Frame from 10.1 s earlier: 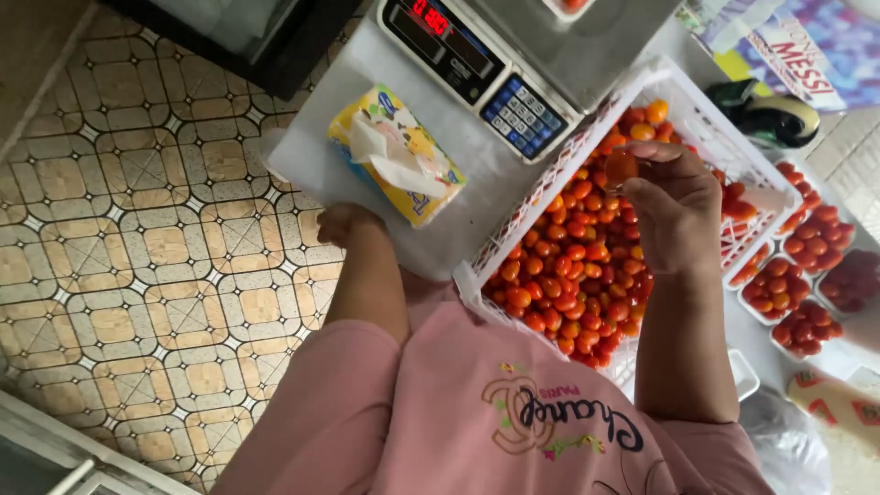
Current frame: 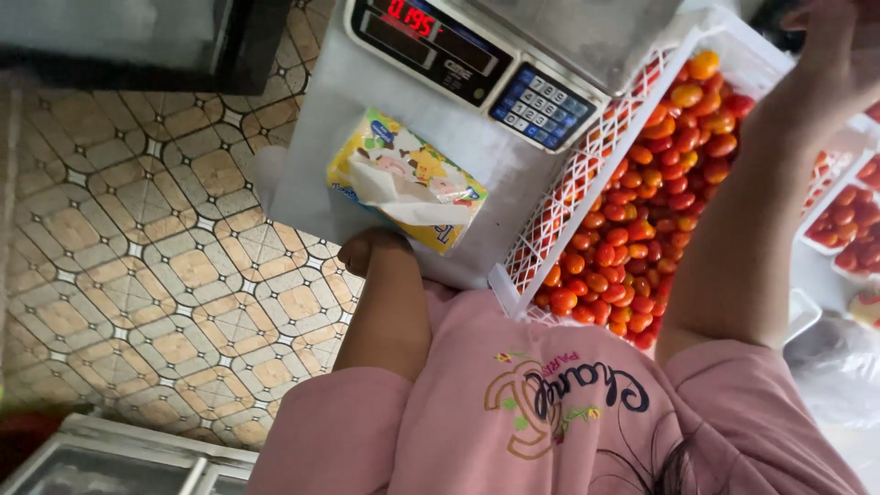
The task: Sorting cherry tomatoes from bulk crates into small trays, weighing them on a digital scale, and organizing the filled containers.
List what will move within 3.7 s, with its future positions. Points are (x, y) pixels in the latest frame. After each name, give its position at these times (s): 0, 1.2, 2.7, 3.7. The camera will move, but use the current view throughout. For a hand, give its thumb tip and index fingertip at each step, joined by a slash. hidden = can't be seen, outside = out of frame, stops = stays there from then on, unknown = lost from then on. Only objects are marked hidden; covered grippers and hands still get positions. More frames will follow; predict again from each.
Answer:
left hand: (347, 255)/(362, 242) (547, 288)/(537, 263) (538, 294)/(532, 270) (534, 295)/(530, 268)
right hand: (834, 25)/(844, 37) (614, 214)/(615, 213) (618, 209)/(612, 207) (802, 378)/(785, 353)

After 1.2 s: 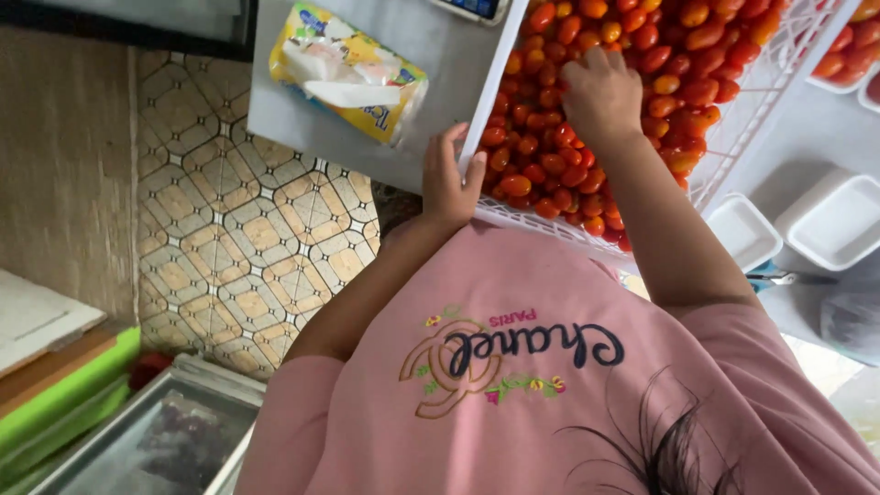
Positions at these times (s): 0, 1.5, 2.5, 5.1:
left hand: (481, 154)/(469, 128) (471, 161)/(463, 135) (466, 162)/(462, 133) (36, 87)/(42, 69)
right hand: (580, 82)/(581, 81) (589, 78)/(580, 76) (659, 116)/(648, 97) outside

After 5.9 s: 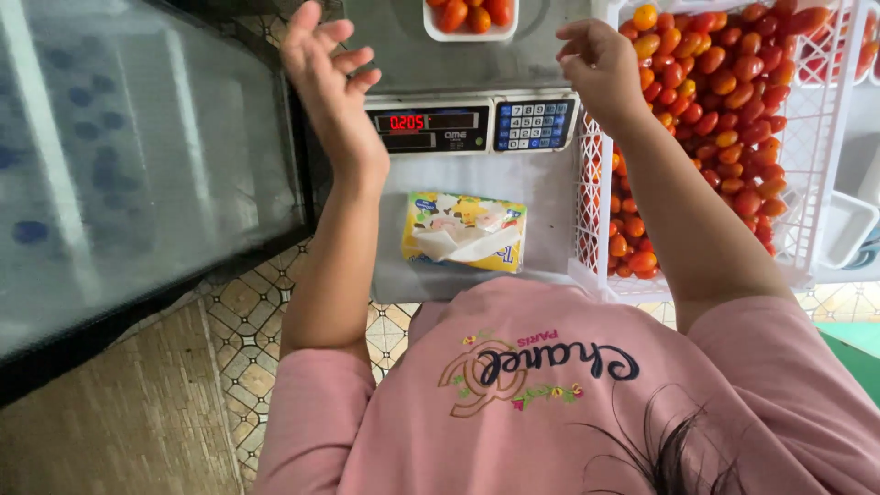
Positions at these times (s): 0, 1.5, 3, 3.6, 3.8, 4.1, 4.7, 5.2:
white tray filled with tomatoes: (470, 14) (624, 57) (872, 141) (821, 132) (839, 133) (831, 139) stops
empty white foam tray: outside outside outside outside outside outside (864, 244) (878, 255)
left hand: (314, 59)/(317, 19) outside/(574, 1) outside/(845, 104) (870, 93)/(788, 102) (866, 112)/(790, 107) (857, 169)/(806, 157) (871, 180)/(803, 181) outside/(874, 212)
right hand: (571, 61)/(560, 39) (669, 98)/(669, 62) outside/(870, 144) (856, 160)/(833, 134) outside outside (878, 235)/(879, 207) outside

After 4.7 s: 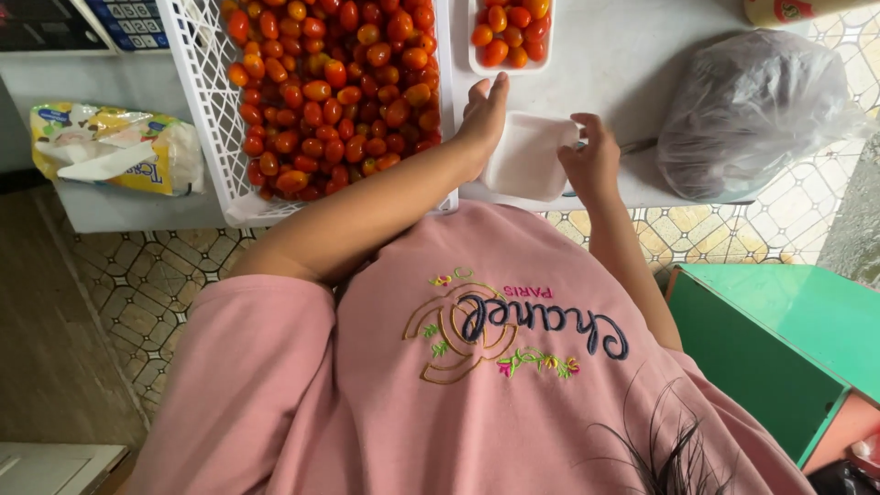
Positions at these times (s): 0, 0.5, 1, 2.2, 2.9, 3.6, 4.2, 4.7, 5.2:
empty white foam tray: (529, 155) (525, 166) (439, 169) (92, 269) (89, 268) (110, 237) (109, 235) (97, 238) (98, 213)
left hand: (497, 74)/(482, 82) (524, 147)/(512, 115) (425, 187)/(407, 178) (41, 294)/(81, 259) (33, 291)/(73, 254) (45, 255)/(110, 224) (58, 246)/(123, 233) (40, 250)/(115, 219) (42, 225)/(118, 196)
right hand: (568, 148)/(573, 116) (573, 146)/(575, 133) (505, 133)/(510, 123) outside outside outside outside (228, 8)/outside (113, 71)/(70, 37)

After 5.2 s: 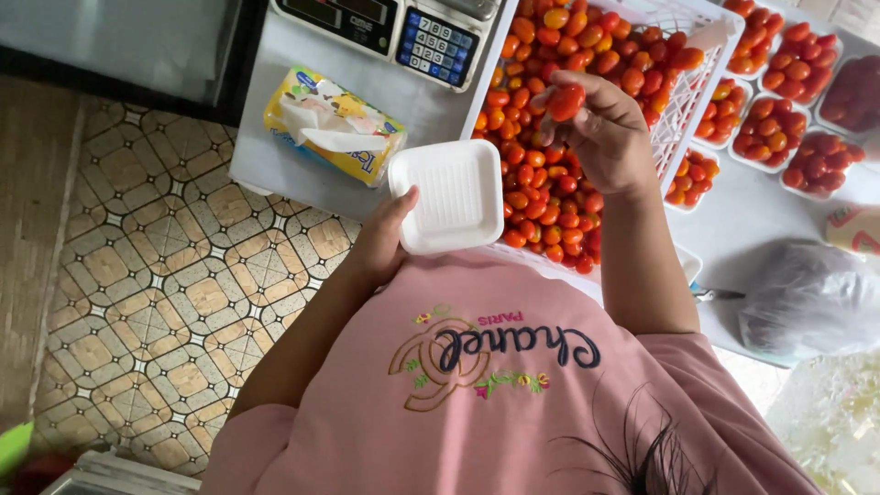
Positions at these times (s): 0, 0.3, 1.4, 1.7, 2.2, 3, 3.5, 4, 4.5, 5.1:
empty white foam tray: (447, 195) (448, 199) (441, 181) (394, 166) (396, 173) (410, 210) (473, 191) (458, 178) stops
red cherry tomato: (565, 102) (581, 118) (599, 137) (593, 180) hidden hidden hidden hidden hidden hidden
orange cherry tomato: hidden hidden hidden hidden hidden (537, 76) (666, 155) (661, 173) (620, 174) (602, 158)
left hand: (414, 188)/(441, 184) (419, 191)/(447, 188) (418, 230)/(405, 172) (388, 189)/(384, 153) (387, 199)/(377, 162) (402, 245)/(383, 199) (440, 223)/(444, 178) (429, 215)/(426, 167) (419, 215)/(418, 170) (433, 200)/(430, 154)
right hand: (573, 114)/(556, 79) (590, 128)/(577, 90) (596, 163)/(602, 123) (591, 192)/(598, 176) (596, 253)/(592, 234) (539, 83)/(543, 62) (676, 161)/(686, 124) (655, 188)/(670, 153) (625, 191)/(630, 158) (628, 164)/(617, 139)

